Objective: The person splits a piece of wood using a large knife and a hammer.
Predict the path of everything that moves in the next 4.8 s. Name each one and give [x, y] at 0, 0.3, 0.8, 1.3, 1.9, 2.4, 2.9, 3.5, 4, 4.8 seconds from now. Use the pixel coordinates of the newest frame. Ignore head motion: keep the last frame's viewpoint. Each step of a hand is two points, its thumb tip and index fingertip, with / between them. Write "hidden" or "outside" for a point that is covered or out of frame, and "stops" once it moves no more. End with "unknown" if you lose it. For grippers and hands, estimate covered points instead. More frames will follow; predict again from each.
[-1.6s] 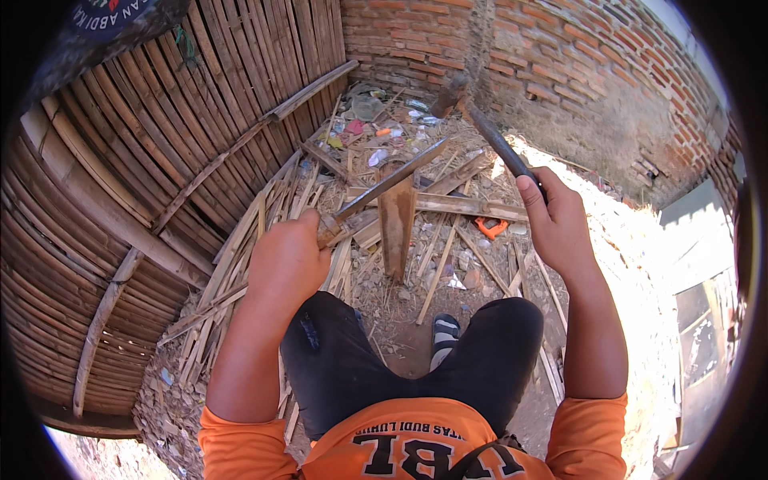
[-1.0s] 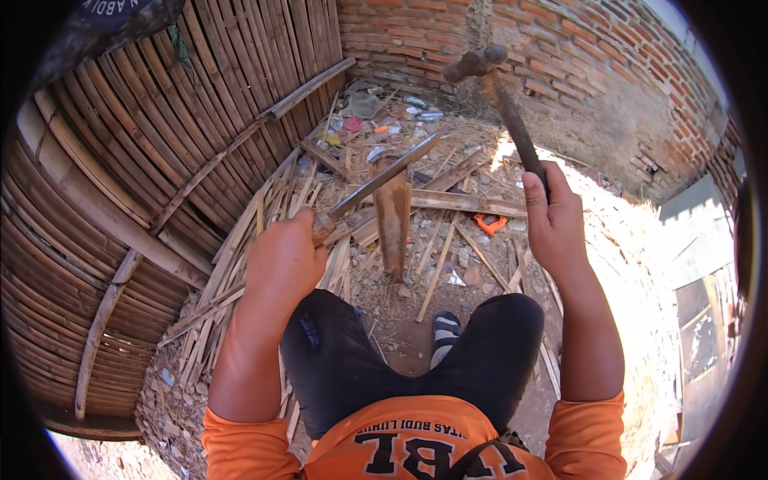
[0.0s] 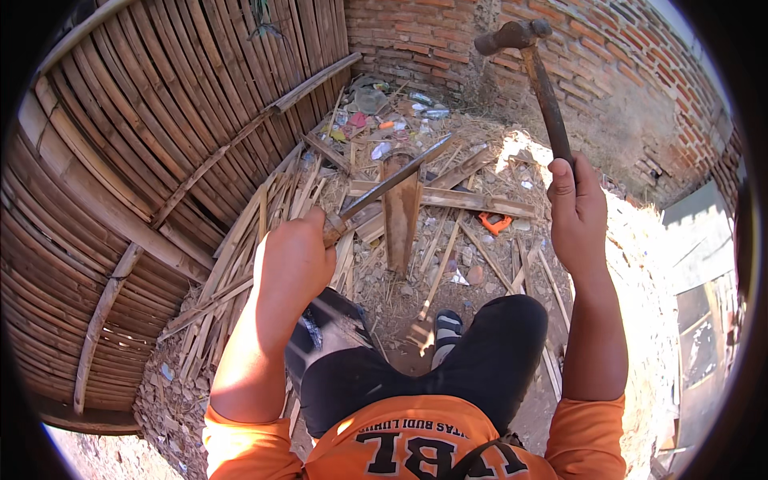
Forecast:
large knife with wooden handle: [383, 188] [384, 188] [383, 189] [384, 193] [382, 194] [383, 196] [382, 197] [383, 195] [382, 201] [378, 203]
hammer with dark handle: [546, 98] [533, 107] [481, 171] [490, 152] [507, 133] [482, 172] [507, 143] [474, 184] [484, 161] [494, 158]
right hand: [553, 161]/[551, 174] [540, 172]/[541, 180] [514, 196]/[522, 202] [518, 192]/[523, 203] [521, 187]/[523, 194] [513, 202]/[521, 212] [528, 191]/[533, 211] [497, 211]/[507, 219] [512, 197]/[519, 209] [515, 196]/[515, 210]

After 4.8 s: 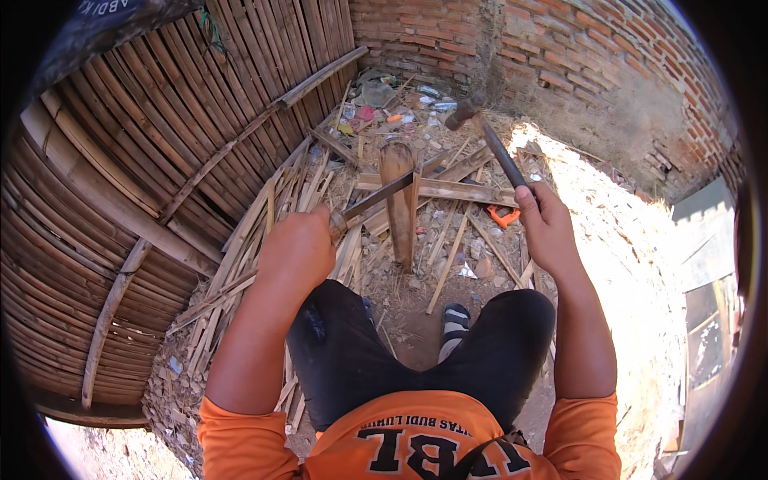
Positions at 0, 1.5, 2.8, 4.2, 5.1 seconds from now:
hammer with dark handle: [497, 148] [473, 180] [465, 189] [471, 176] [505, 140]
right hand: [519, 186]/[520, 201] [501, 201]/[506, 207] [496, 199]/[503, 208] [495, 207]/[498, 213] [509, 189]/[510, 195]

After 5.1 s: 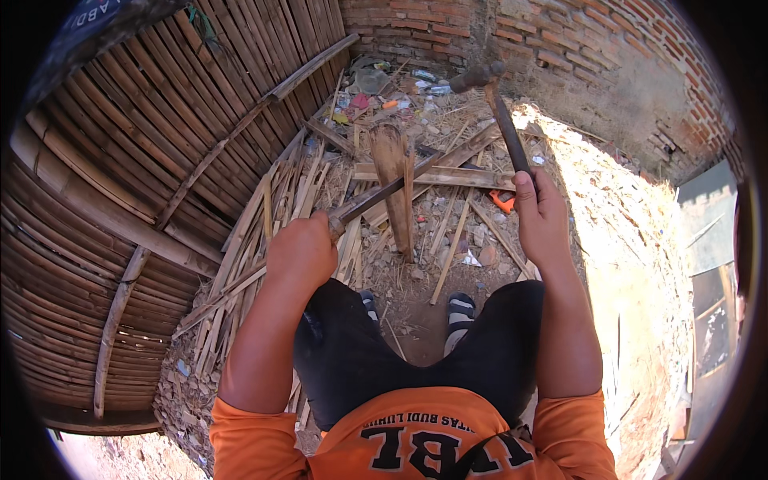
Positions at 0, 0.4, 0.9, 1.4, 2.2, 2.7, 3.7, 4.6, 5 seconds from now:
hammer with dark handle: [506, 126] [491, 144] [490, 143] [494, 144] [501, 149] [479, 161] [468, 188] [466, 180] [476, 173]
right hand: [511, 179]/[513, 184] [505, 192]/[506, 200] [494, 197]/[495, 205] [491, 202]/[496, 206] [501, 202]/[499, 209] [489, 210]/[493, 211] [483, 222]/[491, 226] [482, 214]/[487, 218] [485, 220]/[491, 220]

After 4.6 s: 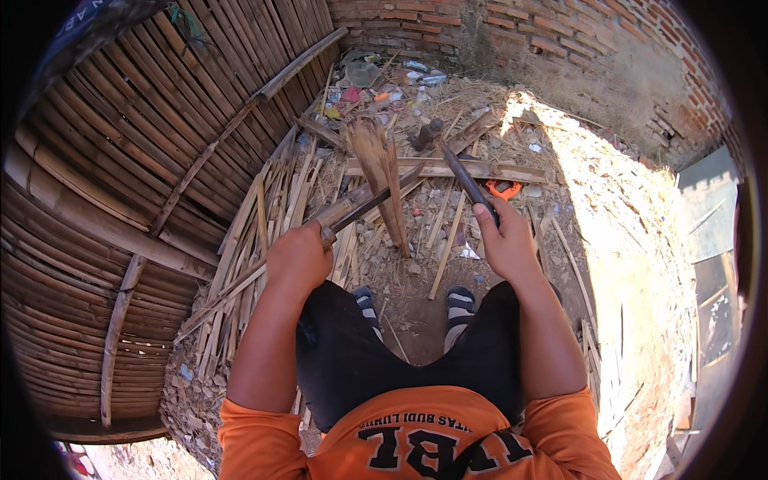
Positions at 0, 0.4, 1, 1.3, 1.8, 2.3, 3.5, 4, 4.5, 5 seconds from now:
hammer with dark handle: [458, 172] [469, 164] [451, 192] [480, 166] [452, 194] [468, 180] [454, 190] [460, 178] [462, 158] [458, 184]
right hand: [476, 207]/[482, 210] [480, 214]/[486, 212] [473, 222]/[479, 221] [481, 213]/[486, 210] [470, 225]/[479, 225] [475, 220]/[480, 220] [467, 225]/[475, 227] [470, 216]/[479, 219] [462, 214]/[471, 216] [461, 221]/[468, 227]

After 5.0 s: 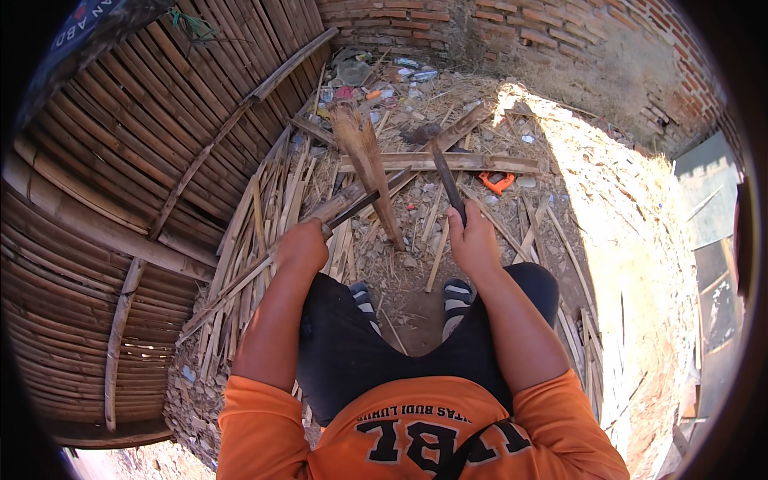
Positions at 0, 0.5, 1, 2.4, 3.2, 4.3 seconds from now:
large knife with wooden handle: [359, 205] [366, 190] [374, 162] [376, 169] stops
hammer with dark handle: [445, 174] [489, 160] [476, 162] [426, 136] [435, 149] [435, 143]
thick piece of wood: [370, 175] [376, 159] [381, 120] [384, 132] stops
left hand: [316, 240]/[316, 233] [327, 229]/[322, 217] [329, 211]/[323, 198] [341, 207]/[339, 198] [354, 202]/[333, 196] [342, 210]/[336, 198]
right hand: [449, 210]/[457, 216] [491, 197]/[487, 215] [482, 201]/[476, 221] [446, 159]/[453, 171] [452, 168]/[460, 174] [449, 171]/[457, 179]

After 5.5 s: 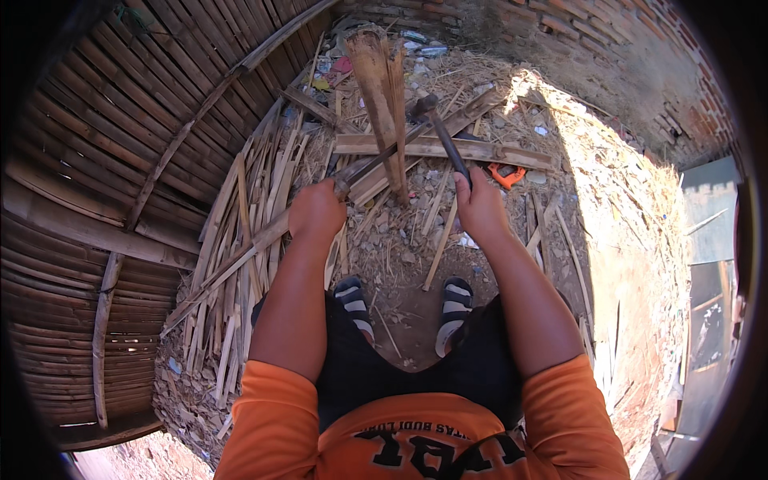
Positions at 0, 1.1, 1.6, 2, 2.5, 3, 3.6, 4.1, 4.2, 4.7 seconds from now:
large knife with wooden handle: [378, 160] [376, 164] [377, 166] [375, 160] [381, 166] [378, 165] [377, 168] [381, 170] stops
hammer with dark handle: [446, 140] [471, 116] [464, 124] [471, 120] [438, 158] [447, 156] [468, 120] [449, 147] [434, 165] [453, 142]
right hand: [462, 172]/[468, 177] [468, 160]/[473, 169] [459, 168]/[466, 179] [467, 161]/[471, 175] [453, 179]/[462, 188] [458, 183]/[467, 189] [464, 162]/[472, 175] [455, 177]/[465, 186] [451, 184]/[462, 193] [460, 171]/[467, 184]

